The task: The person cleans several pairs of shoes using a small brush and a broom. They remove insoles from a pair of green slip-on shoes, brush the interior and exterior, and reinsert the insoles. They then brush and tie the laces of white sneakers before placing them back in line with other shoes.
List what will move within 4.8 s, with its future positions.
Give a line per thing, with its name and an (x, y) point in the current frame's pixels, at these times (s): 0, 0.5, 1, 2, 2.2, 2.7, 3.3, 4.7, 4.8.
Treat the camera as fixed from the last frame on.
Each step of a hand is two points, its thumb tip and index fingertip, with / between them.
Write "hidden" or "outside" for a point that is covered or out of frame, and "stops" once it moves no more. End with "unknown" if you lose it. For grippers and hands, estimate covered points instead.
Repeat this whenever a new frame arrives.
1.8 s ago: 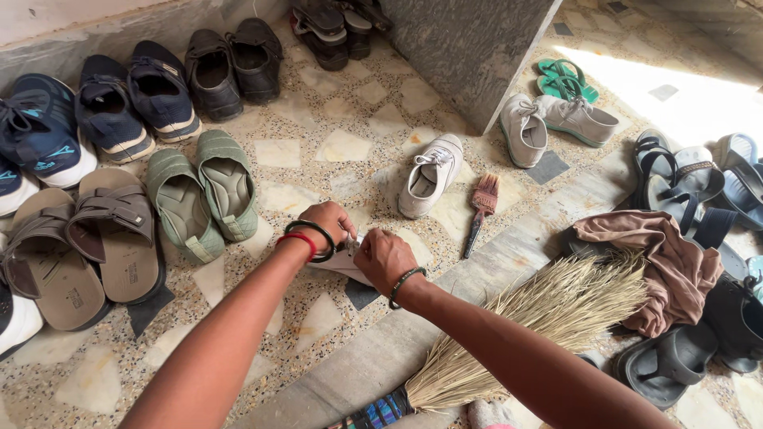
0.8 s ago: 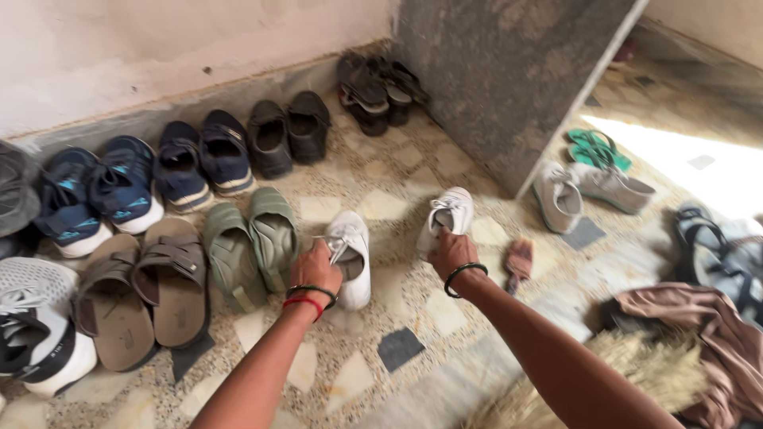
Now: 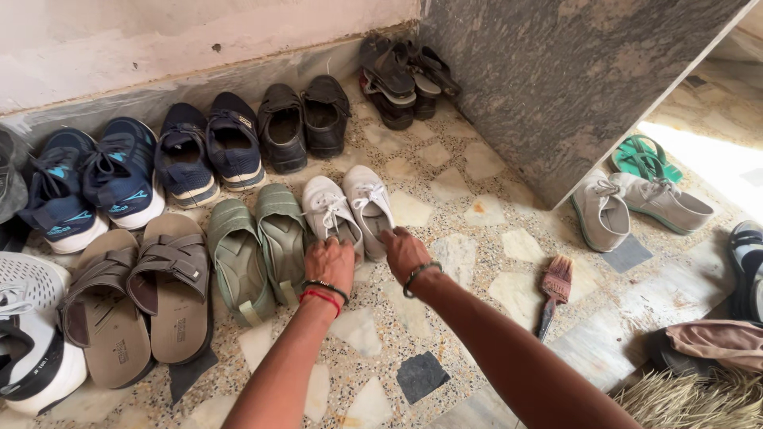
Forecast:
off-white canvas sneaker: (600, 212) (600, 212) (600, 212) (581, 209) (521, 249) (439, 306) (427, 333) stops
off-white canvas sneaker: (663, 204) (663, 204) (663, 204) (591, 234) (514, 290) (482, 324) (467, 334) (459, 342) (457, 343)
small paintbrush: (553, 292) (553, 292) (553, 292) (553, 292) (553, 292) (556, 311) (514, 265) (552, 376) (552, 376)
left hand: (345, 251)/(342, 252) (383, 248)/(383, 239) (530, 232)/(532, 225) (530, 250)/(529, 246) (468, 283)/(470, 278) (436, 363)/(446, 325) (460, 383)/(436, 367) (434, 347)/(436, 332) (433, 347)/(435, 331)
right hand: (388, 245)/(383, 238) (434, 262)/(426, 236) (570, 220)/(574, 207) (572, 243)/(574, 252) (487, 297)/(494, 299) (548, 306)/(533, 294) (493, 262)/(495, 251) (467, 320)/(464, 308) (454, 332)/(461, 318)

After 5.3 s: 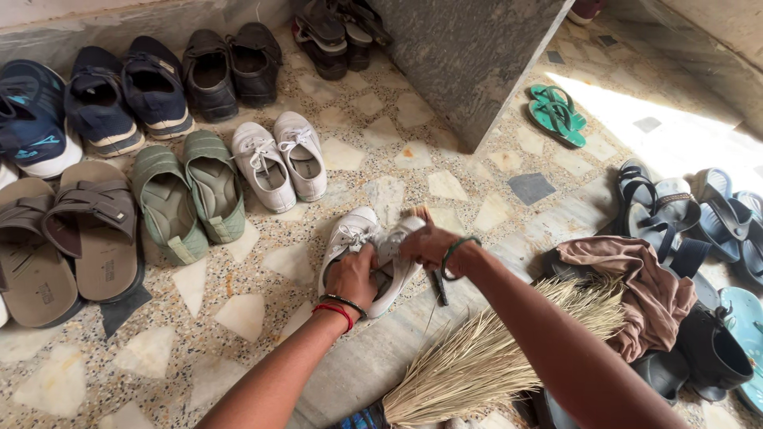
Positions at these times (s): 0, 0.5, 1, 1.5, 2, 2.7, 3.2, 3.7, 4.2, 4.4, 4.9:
off-white canvas sneaker: (348, 243) (354, 241) (351, 245) (351, 245) (351, 245) (351, 245) (351, 245) (351, 245) (351, 245) (351, 262) (343, 272)
off-white canvas sneaker: (395, 265) (404, 271) (403, 280) (375, 290) (374, 295) (372, 289) (373, 287) (376, 289) (382, 296) stops
left hand: (368, 274)/(371, 263) (376, 274)/(376, 266) (392, 274)/(389, 264) (349, 215)/(347, 217) (352, 273)/(355, 267) (359, 266)/(363, 259) (354, 265)/(362, 258) (356, 265)/(360, 261) (363, 271)/(362, 266) (341, 247)/(339, 236) (328, 247)/(333, 244)
right hand: (403, 252)/(400, 257) (457, 198)/(452, 203) (404, 254)/(411, 250) (399, 263)/(404, 258) (379, 268)/(398, 261) (382, 271)/(391, 272) (388, 259)/(387, 268) (387, 266)/(395, 265) (374, 239)/(367, 229) (359, 244)/(361, 234) (353, 257)/(357, 247)

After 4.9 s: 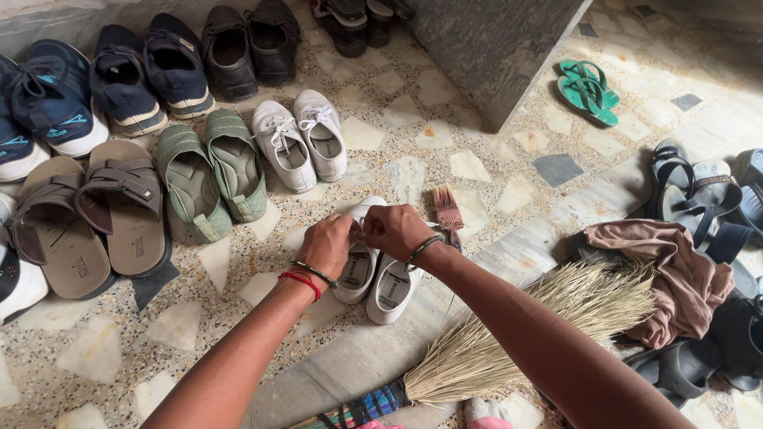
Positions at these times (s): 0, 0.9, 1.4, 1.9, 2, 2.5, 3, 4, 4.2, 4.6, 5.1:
off-white canvas sneaker: (358, 255) (346, 270) (352, 280) (352, 275) (353, 275) (356, 276) (352, 271) (337, 269) stops
left hand: (343, 230)/(348, 226) (320, 226)/(324, 234) (355, 246)/(351, 244) (353, 255)/(356, 255) (338, 258)/(342, 261) (348, 251)/(358, 240) (328, 250)/(335, 241) (296, 217)/(295, 225) (269, 237)/(266, 233) (327, 253)/(331, 246) (325, 271)/(318, 252)
right hand: (368, 239)/(372, 229) (364, 248)/(367, 247) (367, 245)/(371, 238) (379, 223)/(386, 219) (384, 222)/(393, 218) (368, 250)/(367, 241) (371, 249)/(377, 245) (358, 245)/(370, 247) (412, 200)/(420, 203) (348, 236)/(351, 230) (338, 251)/(342, 248)

